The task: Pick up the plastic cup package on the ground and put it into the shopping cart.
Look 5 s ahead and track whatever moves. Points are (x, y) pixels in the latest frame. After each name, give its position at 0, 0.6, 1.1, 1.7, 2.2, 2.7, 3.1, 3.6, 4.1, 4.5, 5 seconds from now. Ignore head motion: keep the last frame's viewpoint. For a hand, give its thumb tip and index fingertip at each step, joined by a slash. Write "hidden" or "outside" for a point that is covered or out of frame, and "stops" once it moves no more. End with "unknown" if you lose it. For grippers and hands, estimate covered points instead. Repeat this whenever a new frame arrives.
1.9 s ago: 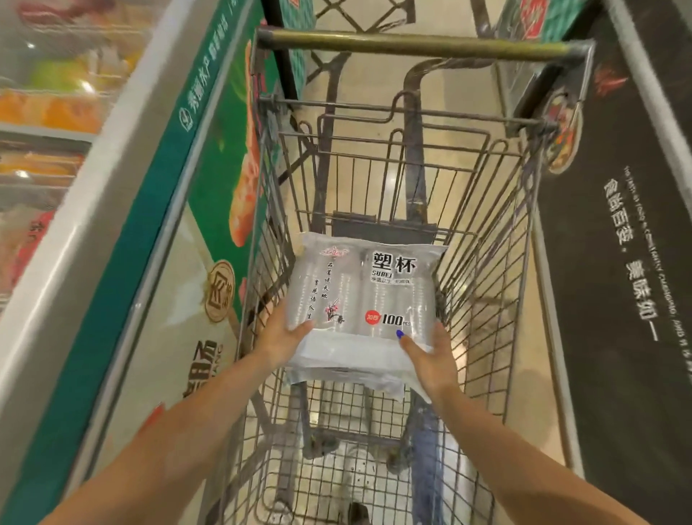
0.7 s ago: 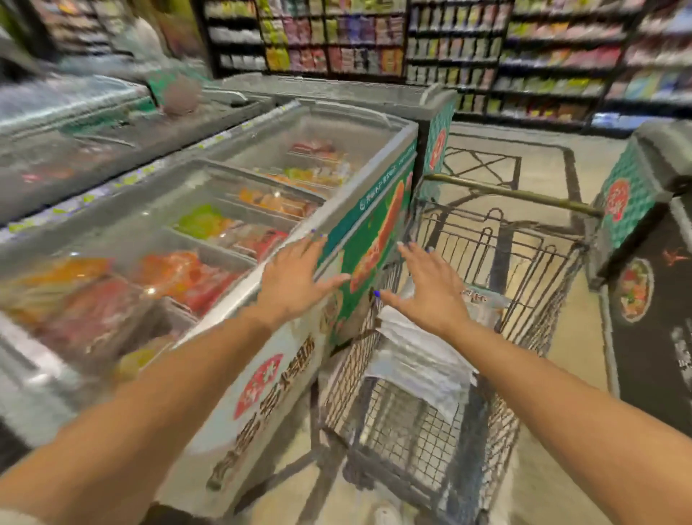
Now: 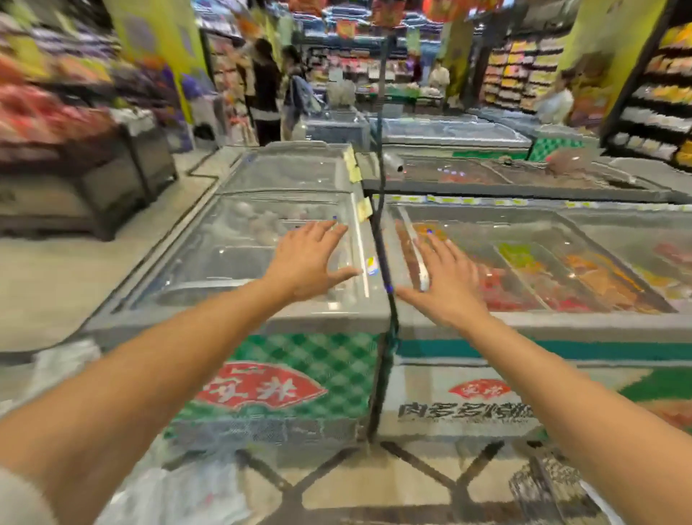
clear plastic cup package: (205, 493) (205, 493) (205, 493) (205, 493) (205, 493) (201, 499) (197, 514) (154, 464) (96, 390) (186, 339) (477, 385)
left hand: (359, 268)/(343, 222) outside (26, 370)/(12, 334) (111, 449)/(98, 429) (164, 516)/(151, 499) (185, 521)/outside outside (117, 512)/(83, 506) (17, 448)/(0, 413) (98, 381)/(113, 329) (417, 402)/(410, 339)
right hand: (389, 281)/(415, 232) (101, 353)/(119, 287) (86, 357)/(113, 310) (154, 433)/(172, 396) (195, 505)/(212, 470) (218, 515)/(242, 485) outside/(237, 504) (171, 497)/(205, 454) (124, 431)/(171, 380) (206, 403)/(262, 359) (506, 477)/(560, 450)

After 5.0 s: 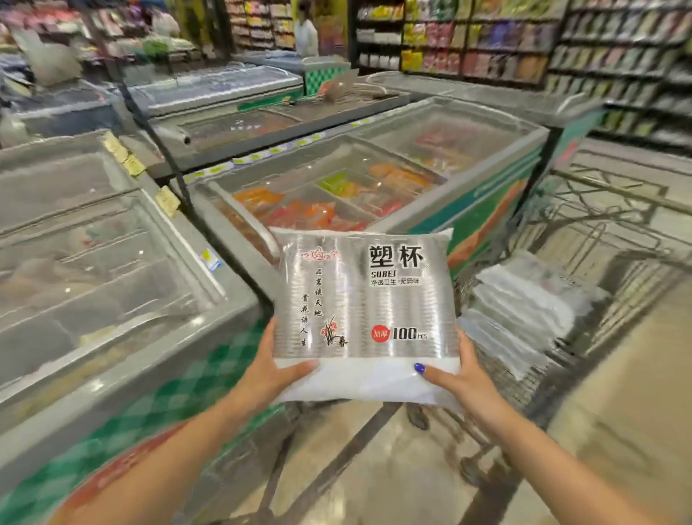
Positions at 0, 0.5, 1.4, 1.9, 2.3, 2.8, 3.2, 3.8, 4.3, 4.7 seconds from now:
clear plastic cup package: (365, 314) (541, 261) (553, 263) (547, 271) (552, 265) (542, 270) stops
left hand: (327, 366)/(290, 311) (499, 267)/(475, 229) (527, 251)/(515, 242) (521, 260)/(514, 254) (531, 254)/(522, 239) (564, 224)/(560, 209) (537, 223)/(522, 194) (113, 353)/(43, 311) unknown
right hand: (419, 371)/(440, 322) (572, 311)/(610, 294) (567, 283)/(593, 283) (564, 289)/(581, 292) (567, 276)/(590, 282) (608, 238)/(650, 230) (559, 238)/(583, 206) (196, 303)/(190, 241) outside outside

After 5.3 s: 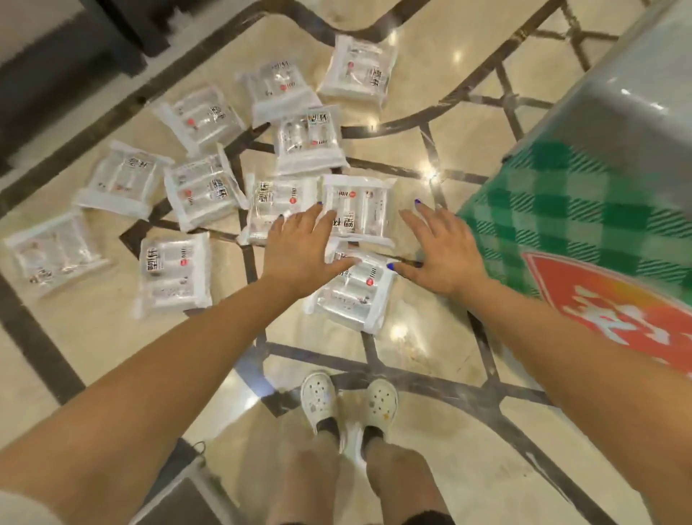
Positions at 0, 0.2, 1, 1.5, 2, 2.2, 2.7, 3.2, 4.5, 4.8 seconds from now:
clear plastic cup package: (353, 288) (353, 288) (349, 292) (327, 275) (363, 78) outside hidden hidden hidden hidden
left hand: (356, 256)/(330, 208) (353, 275)/(331, 241) (340, 306)/(321, 310) (317, 289)/(272, 270) (271, 101)/(199, 29) outside unknown
right hand: (392, 264)/(406, 211) (384, 270)/(395, 233) (370, 283)/(387, 264) (371, 282)/(387, 270) (479, 127)/(511, 98) outside unknown

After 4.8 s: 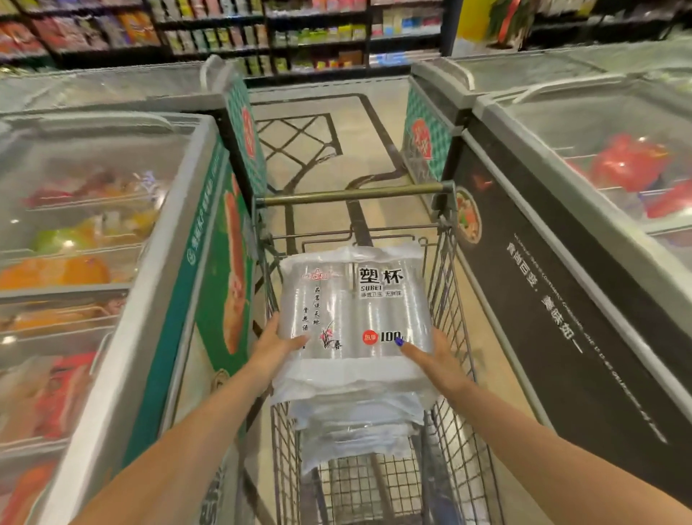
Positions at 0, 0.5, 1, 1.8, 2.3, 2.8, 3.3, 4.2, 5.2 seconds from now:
clear plastic cup package: (353, 322) (350, 326) (353, 320) (368, 342) stops
left hand: (311, 334)/(287, 308) (314, 340)/(303, 315) (318, 326)/(300, 299) (382, 499)/(279, 429) unknown
right hand: (393, 343)/(412, 325) (395, 335)/(405, 329) (391, 326)/(412, 309) (456, 458)/(438, 347) unknown

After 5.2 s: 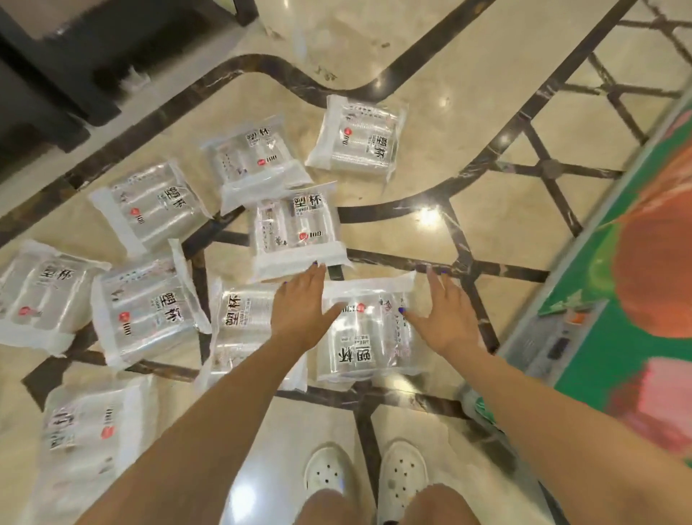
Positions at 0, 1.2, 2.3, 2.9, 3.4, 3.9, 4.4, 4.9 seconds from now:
clear plastic cup package: (368, 328) (366, 233) hidden hidden hidden hidden hidden hidden
left hand: (345, 300)/(319, 262) (310, 283)/(255, 230) unknown
right hand: (401, 304)/(432, 266) (431, 273)/(456, 259) unknown

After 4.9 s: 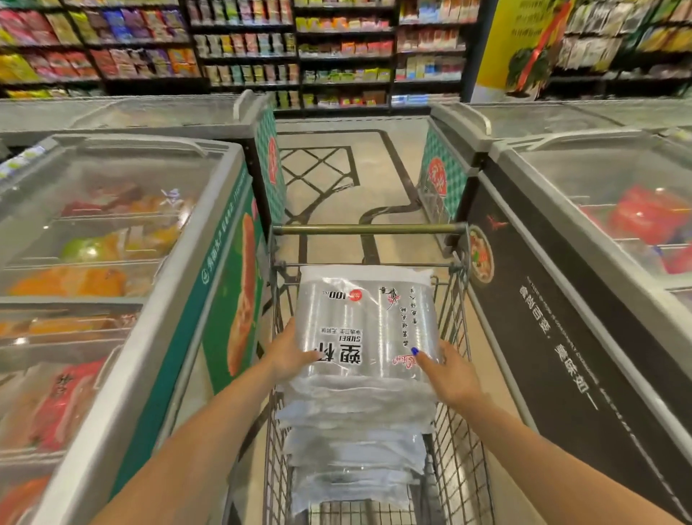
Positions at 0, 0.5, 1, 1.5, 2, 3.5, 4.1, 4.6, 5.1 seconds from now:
left hand: (325, 352)/(304, 312) (320, 337)/(296, 303) (323, 345)/(304, 298) outside/(154, 474) unknown
right hand: (416, 349)/(431, 338) (406, 333)/(419, 325) (391, 353)/(418, 307) outside/(357, 444) unknown

